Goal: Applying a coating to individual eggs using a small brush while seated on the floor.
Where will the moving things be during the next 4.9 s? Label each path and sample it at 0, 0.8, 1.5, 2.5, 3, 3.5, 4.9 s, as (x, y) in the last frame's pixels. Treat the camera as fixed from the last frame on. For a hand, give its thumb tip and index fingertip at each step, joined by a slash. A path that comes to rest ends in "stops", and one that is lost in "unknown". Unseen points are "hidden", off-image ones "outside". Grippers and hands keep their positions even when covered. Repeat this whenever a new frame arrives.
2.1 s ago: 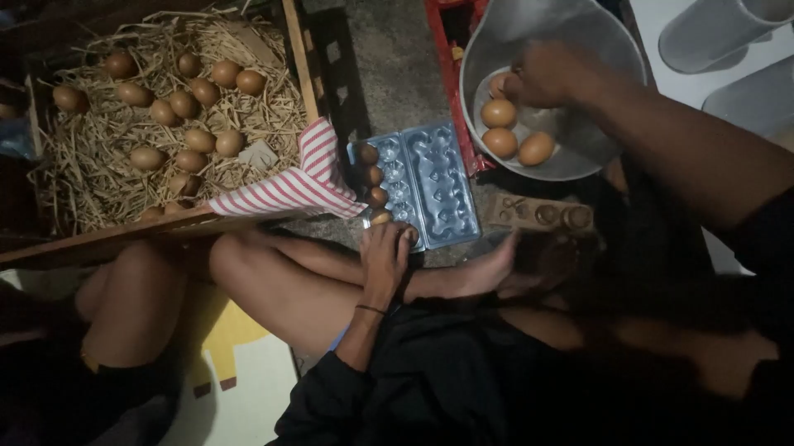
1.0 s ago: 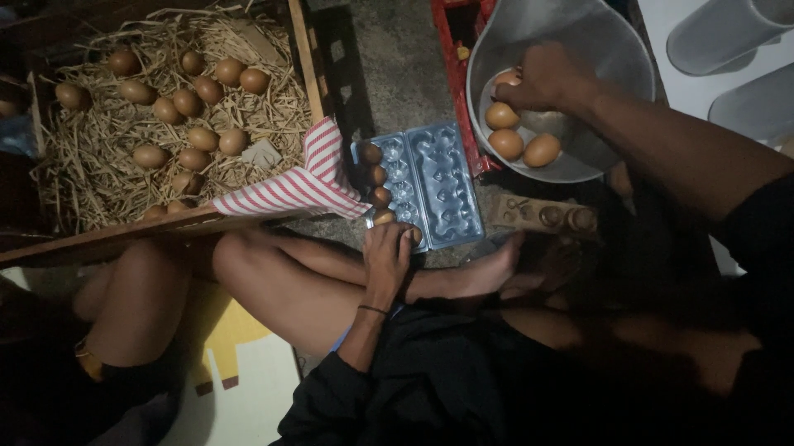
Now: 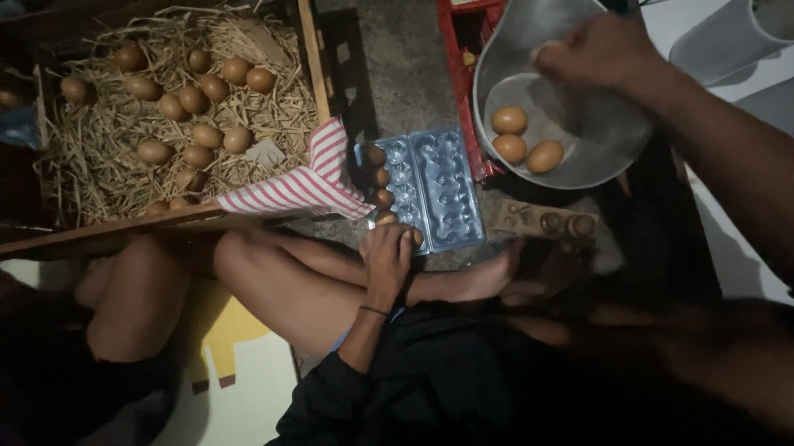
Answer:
brown egg: (548, 56) (420, 137) (397, 189) stops
red brush with white bristles: hidden hidden (624, 67) (551, 95) (537, 108) (535, 120) (527, 119)
left hand: (408, 237)/(409, 230) (416, 162)/(396, 123) (366, 188)/(386, 157) (355, 185)/(390, 149) (357, 187)/(395, 151) (363, 190)/(390, 161) (365, 188)/(391, 169)
right hand: (544, 64)/(571, 71) (427, 160)/(427, 110) outside/(629, 42) (538, 118)/(519, 93) (527, 125)/(507, 107) (526, 134)/(505, 121) (521, 130)/(499, 123)

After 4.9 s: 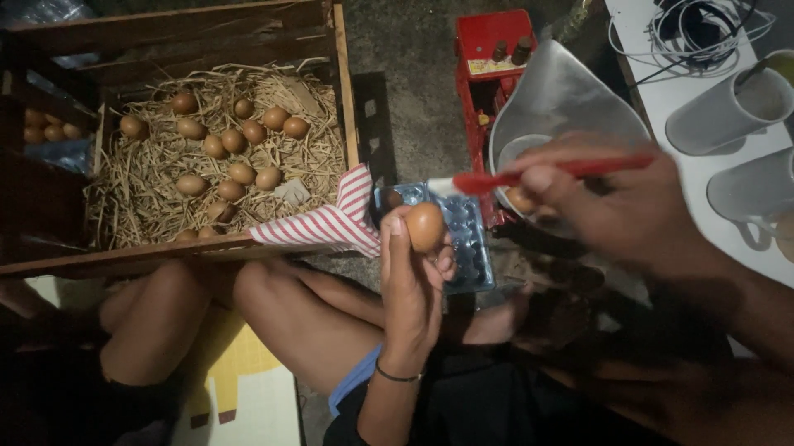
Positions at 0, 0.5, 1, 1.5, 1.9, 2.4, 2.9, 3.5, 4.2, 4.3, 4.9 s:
brown egg: (424, 227) (417, 234) (424, 234) (428, 238) (431, 244) (427, 232) (431, 234) (421, 235) (430, 249) stops
red brush with white bristles: (541, 175) (522, 210) (540, 206) (556, 167) (553, 174) (538, 219) (539, 197) (554, 213) (606, 177) (606, 177) (613, 179)
left hand: (395, 223)/(417, 209) (383, 225)/(419, 207) (397, 227)/(425, 209) (405, 232)/(436, 199) (406, 235)/(440, 200) (400, 229)/(428, 205) (398, 226)/(433, 203) (388, 224)/(432, 203) (393, 235)/(440, 211) (394, 236)/(442, 211) (396, 243)/(439, 213)
right hand: (535, 183)/(517, 176) (518, 220)/(499, 221) (537, 217)/(516, 205) (553, 167)/(535, 165) (545, 186)/(527, 173) (545, 236)/(519, 220) (536, 219)/(515, 197) (549, 228)/(535, 213) (597, 176)/(584, 167) (596, 175)/(581, 167) (605, 177)/(591, 165)

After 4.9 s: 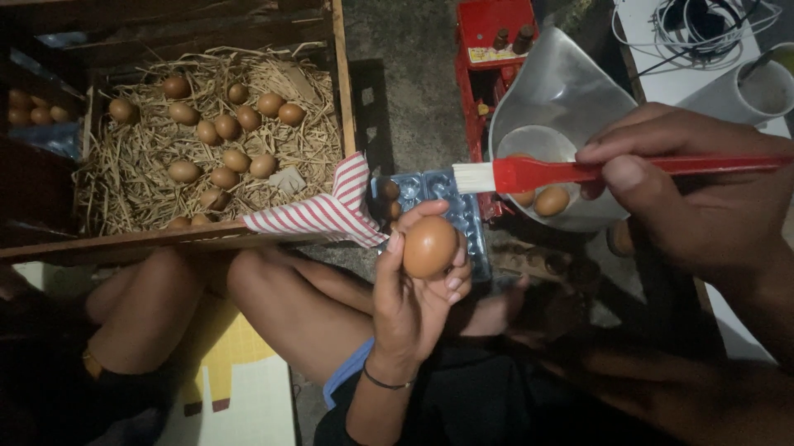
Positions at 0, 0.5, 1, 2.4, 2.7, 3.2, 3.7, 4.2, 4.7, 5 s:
brown egg: (429, 247) (430, 251) (428, 243) (427, 230) (423, 228) (425, 224) (422, 223) (423, 230) (423, 228) (418, 223)
red brush with white bristles: (620, 171) (620, 179) (587, 205) (555, 205) (506, 267) (502, 257) (510, 258) (522, 216) stops
left hand: (397, 234)/(441, 204) (400, 240)/(441, 205) (399, 232)/(434, 204) (392, 220)/(430, 192) (388, 219)/(434, 192) (389, 217)/(431, 190) (391, 216)/(431, 188) (392, 220)/(423, 189) (393, 218)/(423, 201) (391, 219)/(420, 191)
right hand: (612, 168)/(598, 157) (611, 182)/(596, 169) (570, 230)/(563, 202) (548, 228)/(534, 207) (535, 311)/(505, 294) (533, 293)/(502, 277) (523, 292)/(496, 276) (529, 248)/(504, 225) (532, 246)/(506, 227) (533, 226)/(506, 214)

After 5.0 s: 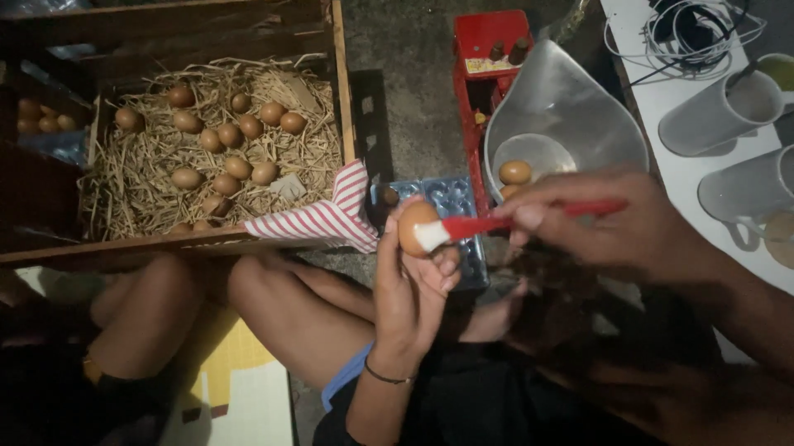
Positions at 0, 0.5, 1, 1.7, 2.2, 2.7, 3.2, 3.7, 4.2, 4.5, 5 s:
brown egg: (418, 228) (414, 235) (409, 232) (408, 226) (413, 229) (405, 223) (403, 200) (398, 215) (411, 222) stops
red brush with white bristles: (521, 219) (495, 264) (505, 238) (502, 257) (519, 227) (535, 197) (503, 182) (563, 154) (566, 140) (552, 181) (529, 213)
left hand: (391, 224)/(419, 197) (392, 227)/(415, 204) (385, 226)/(411, 203) (377, 223)/(417, 208) (378, 221)/(436, 221) (370, 217)/(415, 198) (367, 204)/(397, 170) (367, 219)/(392, 173) (379, 223)/(406, 183) (373, 225)/(409, 187) (367, 219)/(417, 190)
right hand: (530, 230)/(504, 218) (500, 285)/(478, 270) (516, 263)/(489, 249) (507, 274)/(484, 267) (524, 243)/(500, 232) (537, 218)/(520, 194) (512, 208)/(486, 168) (582, 148)/(553, 147) (569, 154)/(548, 130) (542, 206)/(529, 175) (535, 233)/(512, 214)

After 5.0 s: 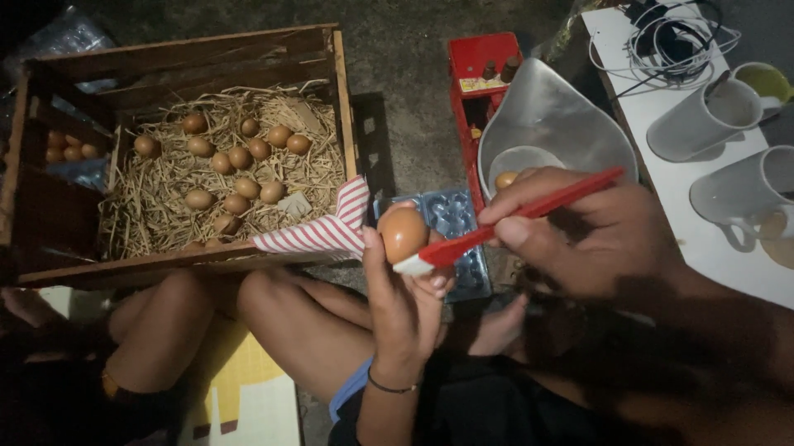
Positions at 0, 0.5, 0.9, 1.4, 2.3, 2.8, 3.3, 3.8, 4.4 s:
brown egg: (402, 235) (402, 235) (411, 233) (412, 233) (409, 243) (422, 246) (401, 237) (406, 241) (390, 238)
red brush with white bristles: (509, 222) (519, 202) (501, 200) (539, 168) (499, 233) (519, 200) (505, 239) (521, 198) (511, 263)
left hand: (366, 235)/(411, 207) (369, 232)/(416, 207) (385, 233)/(419, 199) (385, 231)/(423, 205) (382, 238)/(416, 231) (395, 244)/(420, 213) (371, 238)/(398, 206) (375, 236)/(405, 203) (360, 237)/(390, 207)
right hand: (515, 240)/(494, 224) (513, 219)/(498, 206) (501, 212)/(485, 203) (529, 185)/(520, 155) (499, 247)/(479, 236) (514, 222)/(498, 209) (512, 255)/(489, 241) (526, 221)/(509, 197) (516, 287)/(495, 270)

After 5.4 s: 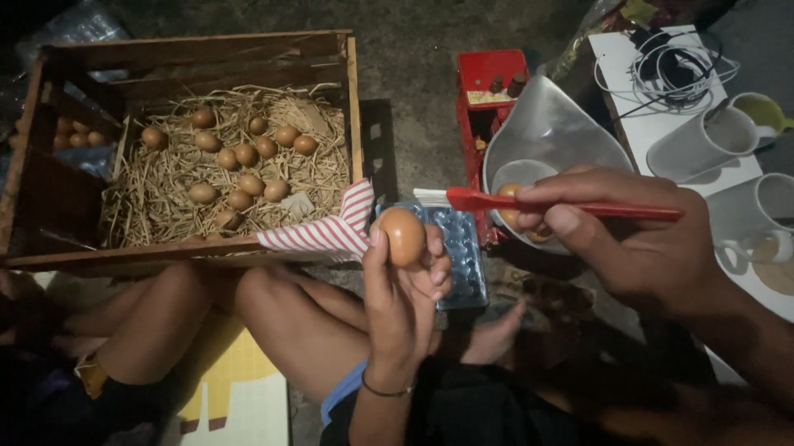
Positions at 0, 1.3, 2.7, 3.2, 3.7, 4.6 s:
red brush with white bristles: (548, 206) (531, 224) (521, 219) (507, 253) (523, 214) (511, 234)
left hand: (378, 232)/(410, 214) (398, 232)/(428, 219) (393, 229)/(434, 212) (371, 227)/(416, 213) (377, 231)/(412, 222) (389, 230)/(405, 218)
right hand: (556, 224)/(526, 197) (539, 241)/(516, 218) (527, 242)/(501, 220) (515, 270)/(485, 256) (528, 232)/(504, 213) (514, 251)/(492, 238)

